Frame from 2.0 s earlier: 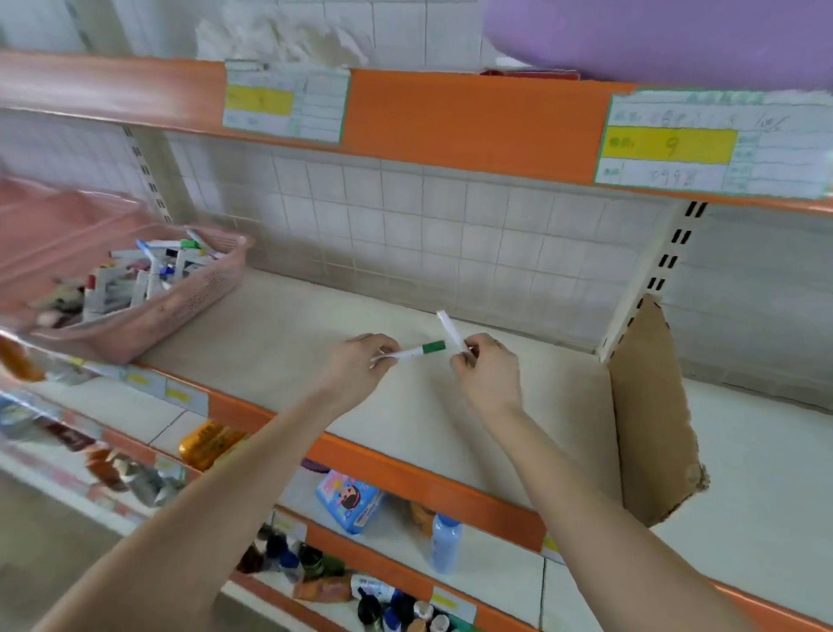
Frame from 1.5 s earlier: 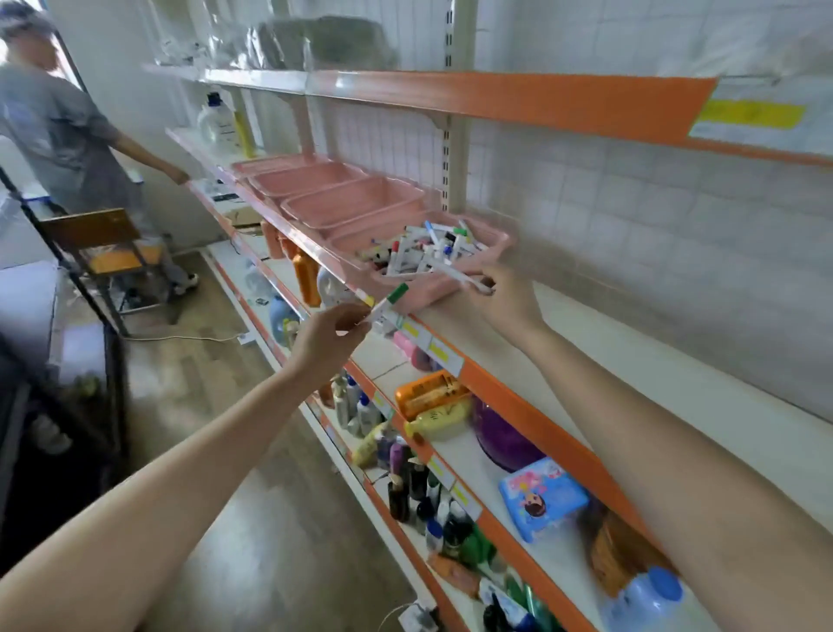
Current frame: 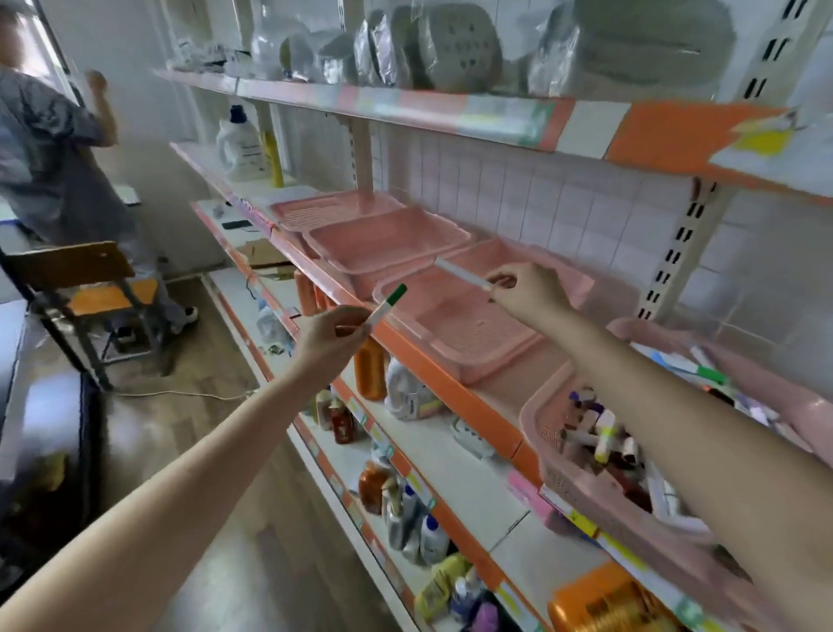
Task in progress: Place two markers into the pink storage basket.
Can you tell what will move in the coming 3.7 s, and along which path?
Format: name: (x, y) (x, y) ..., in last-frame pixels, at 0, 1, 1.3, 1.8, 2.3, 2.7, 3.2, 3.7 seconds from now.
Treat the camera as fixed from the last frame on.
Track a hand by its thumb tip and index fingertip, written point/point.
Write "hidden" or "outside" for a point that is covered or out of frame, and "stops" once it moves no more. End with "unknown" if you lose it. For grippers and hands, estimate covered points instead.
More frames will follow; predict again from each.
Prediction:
white marker with green cap: (380, 311) (464, 270) (471, 297) (449, 312) stops
white marker with black lettering: (467, 276) (516, 262) (526, 272) (513, 279) (479, 269) (484, 258) (484, 273) (439, 336)
left hand: (368, 325)/(377, 315) (464, 282)/(478, 280) (473, 310)/(486, 310) (479, 273)/(491, 261) (466, 266)/(472, 263) (460, 272)/(462, 263) (483, 256)/(495, 247) (428, 321)/(436, 322)
right hand: (489, 288)/(482, 279) (529, 281)/(531, 279) (542, 294)/(537, 279) (525, 302)/(527, 284) (499, 291)/(501, 280) (515, 272)/(517, 263) (486, 255)/(500, 247) (476, 317)/(479, 314)

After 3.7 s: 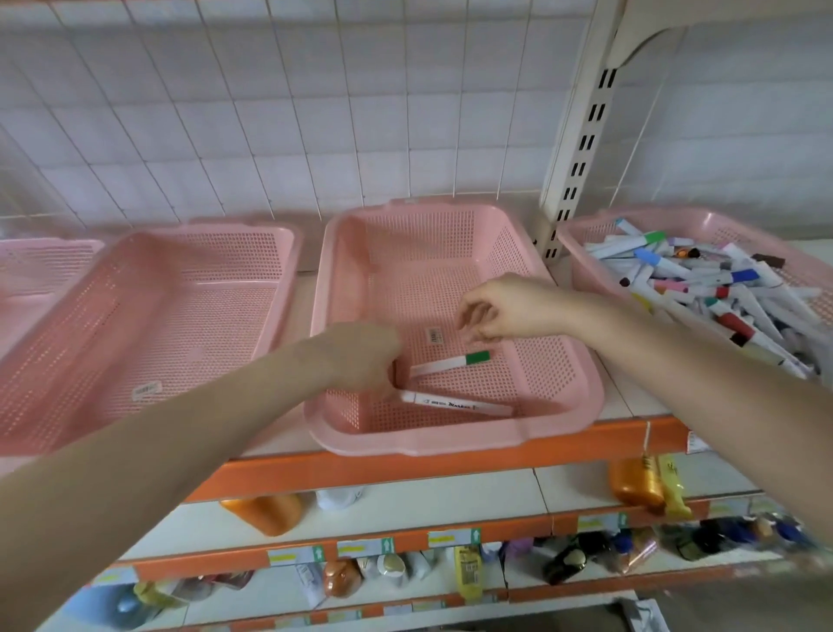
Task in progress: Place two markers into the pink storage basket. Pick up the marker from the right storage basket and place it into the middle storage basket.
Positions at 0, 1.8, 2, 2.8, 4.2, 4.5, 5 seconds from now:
white marker with green cap: (449, 364) (422, 273) (421, 279) hidden (416, 280) stops
white marker with teal end: hidden hidden hidden hidden (741, 319) (745, 314) (661, 255)
left hand: (398, 396)/(400, 385) (387, 270)/(386, 271) (379, 277)/(379, 279) (593, 255)/(608, 249) (716, 309)/(722, 293) (719, 295)/(720, 286) (630, 254)/(621, 237)
right hand: (462, 340)/(454, 332) (460, 269)/(454, 266) (466, 269)/(458, 265) (704, 267)/(694, 262) (771, 316)/(759, 274) (772, 306)/(757, 284) (704, 236)/(693, 229)

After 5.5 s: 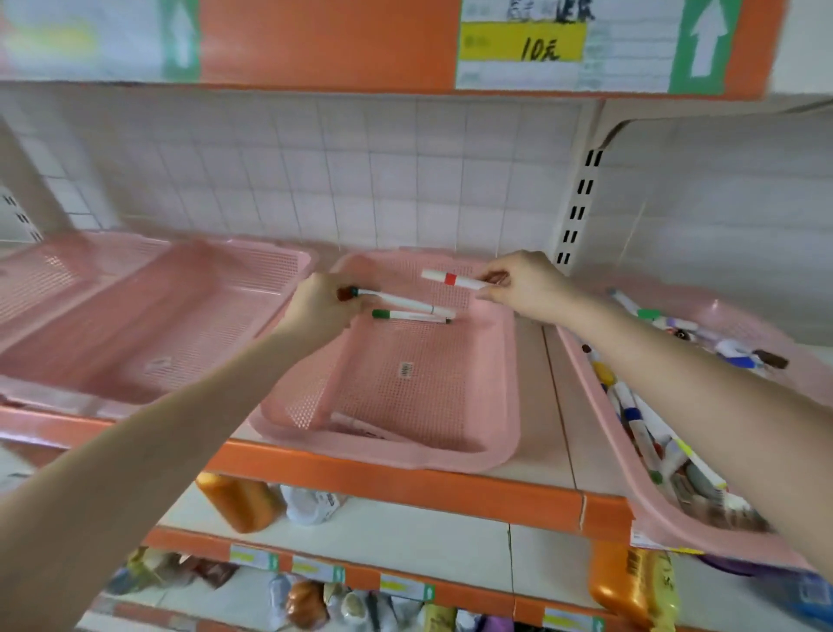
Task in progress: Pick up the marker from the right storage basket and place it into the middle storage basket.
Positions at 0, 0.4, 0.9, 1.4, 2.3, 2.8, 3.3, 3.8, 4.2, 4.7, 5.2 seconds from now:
white marker with teal end: (402, 302) (390, 362) (373, 307) (391, 300) (404, 322) (411, 329) (409, 319) (416, 327) stops
white marker with red band: (459, 280) (405, 325) (407, 336) stops
white marker with light blue cap: hidden hidden hidden hidden hidden hidden hidden hidden hidden (667, 352) (580, 302)
white marker with dark blue cap: hidden hidden hidden hidden hidden hidden hidden hidden (696, 362) (697, 359) (662, 299)
left hand: (368, 298)/(371, 290) (366, 347)/(375, 340) (346, 306)/(353, 295) (362, 298)/(367, 288) (390, 349)/(388, 346) (367, 304)/(373, 295) (362, 302)/(367, 312) (487, 268)/(495, 258) (659, 330)/(667, 317) (629, 338)/(644, 333) (531, 300)/(536, 286)
right hand: (476, 293)/(469, 278) (425, 330)/(420, 320) (390, 289)/(391, 309) (419, 309)/(411, 298) (414, 293)/(408, 288) (402, 337)/(401, 316) (439, 312)/(437, 310) (558, 278)/(545, 274) (727, 371)/(715, 353) (720, 362)/(711, 360) (662, 257)/(655, 265)

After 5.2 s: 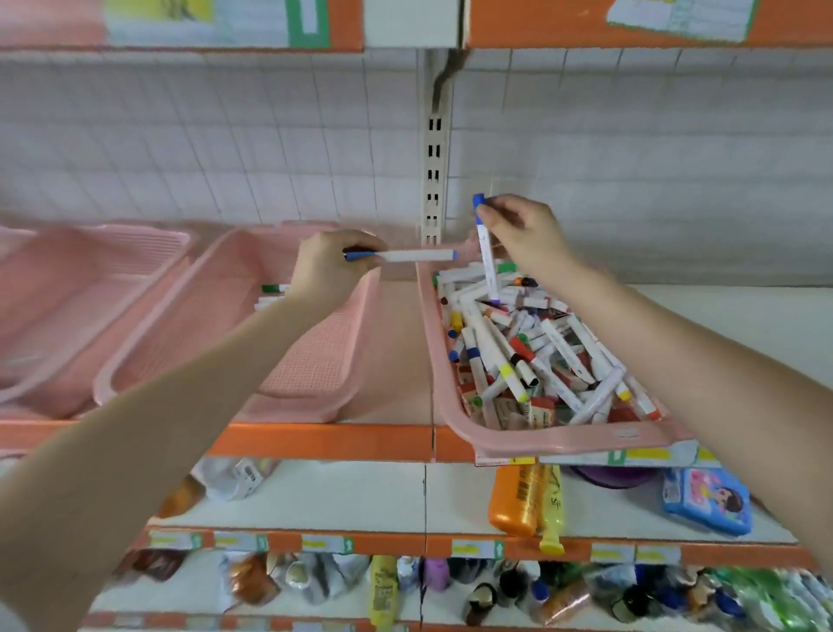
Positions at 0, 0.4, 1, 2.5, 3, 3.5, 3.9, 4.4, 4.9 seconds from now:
white marker with light blue cap: (404, 255) (243, 275) (264, 354) (257, 348) (258, 266) (278, 287) stops
white marker with dark blue cap: (487, 249) (334, 261) (302, 310) (297, 304) (285, 301) stops
left hand: (376, 259)/(381, 246) (221, 284)/(221, 270) (245, 351)/(255, 342) (256, 295)/(256, 294) (246, 273)/(252, 266) (257, 282)/(266, 288) (319, 232)/(330, 230) (469, 321)/(486, 320) (473, 314)/(494, 310)
right hand: (478, 210)/(474, 218) (298, 234)/(289, 246) (277, 296)/(269, 293) (299, 351)/(299, 347) (297, 279)/(296, 265) (321, 290)/(322, 285) (396, 226)/(389, 220) (541, 325)/(547, 319) (540, 352)/(540, 344)

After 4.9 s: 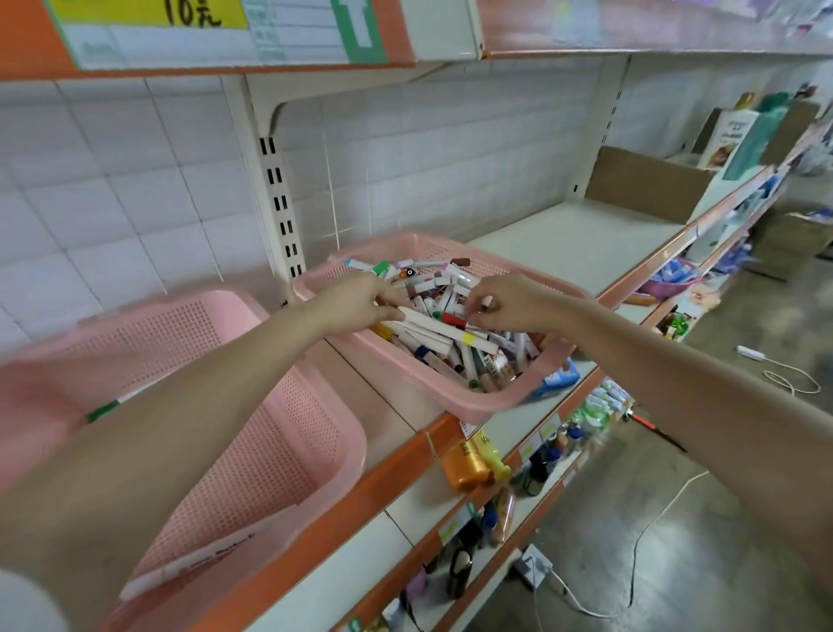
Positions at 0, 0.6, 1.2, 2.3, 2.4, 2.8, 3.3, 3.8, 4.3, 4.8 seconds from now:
white marker with yellow band: (445, 330) (345, 280) (23, 386) (80, 349) (101, 331) (153, 363) (149, 373) (151, 384) (175, 414) (175, 414)
white marker with red cap: (471, 328) (408, 265) (192, 344) (152, 401) stops
left hand: (403, 314)/(415, 303) (290, 286)/(298, 267) outside (32, 428)/(32, 412) (74, 419)/(69, 404) (64, 370)/(67, 331) (74, 410)/(76, 403) (106, 405)/(96, 399) (92, 395)/(106, 389) (342, 297)/(346, 284)
right hand: (472, 317)/(464, 313) (412, 275)/(400, 261) (210, 348)/(201, 337) (99, 336)/(81, 327) (89, 343)/(68, 344) (147, 363)/(126, 381) (183, 355)/(168, 350) (187, 362)/(181, 357) (189, 348)/(182, 346) (413, 274)/(411, 270)

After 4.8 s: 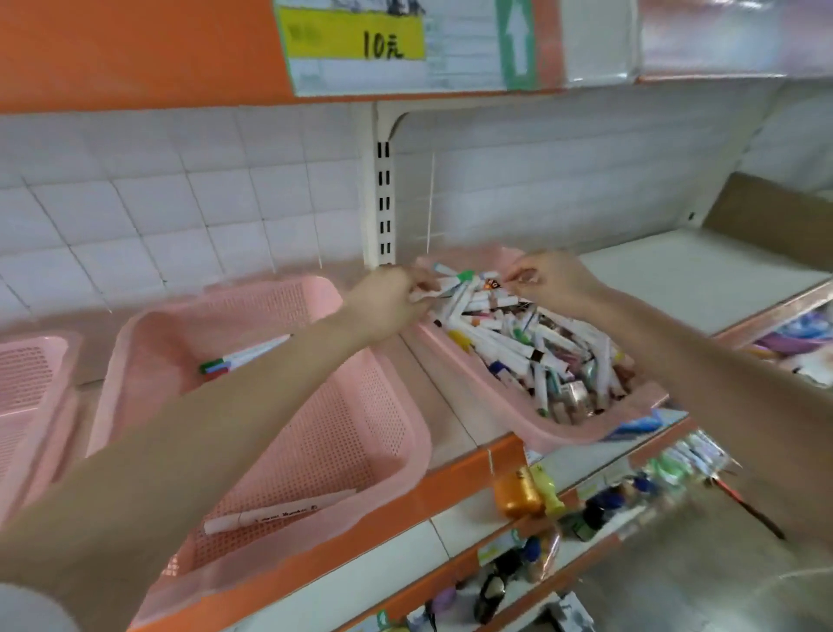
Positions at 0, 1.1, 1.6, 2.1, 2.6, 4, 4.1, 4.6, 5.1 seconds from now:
plain white marker: hidden (502, 317) (319, 282) (158, 341) (134, 359) (258, 370) (261, 372) (253, 373) hidden
white marker with black band: hidden (558, 287) (417, 274) (272, 329) (245, 367) (245, 367) (245, 367) (245, 367) hidden
left hand: (431, 299)/(436, 286) (475, 312)/(480, 305) (293, 303)/(291, 295) (130, 363)/(128, 352) (109, 386)/(111, 376) (219, 376)/(223, 364) (220, 383)/(218, 366) (263, 308)/(264, 295) (493, 312)/(492, 302)
right hand: (504, 286)/(501, 281) (564, 298)/(554, 292) (425, 258)/(418, 256) (267, 313)/(256, 307) (235, 346)/(240, 353) (317, 344)/(302, 345) (316, 343)/(302, 344) (364, 288)/(349, 283) (581, 316)/(570, 307)

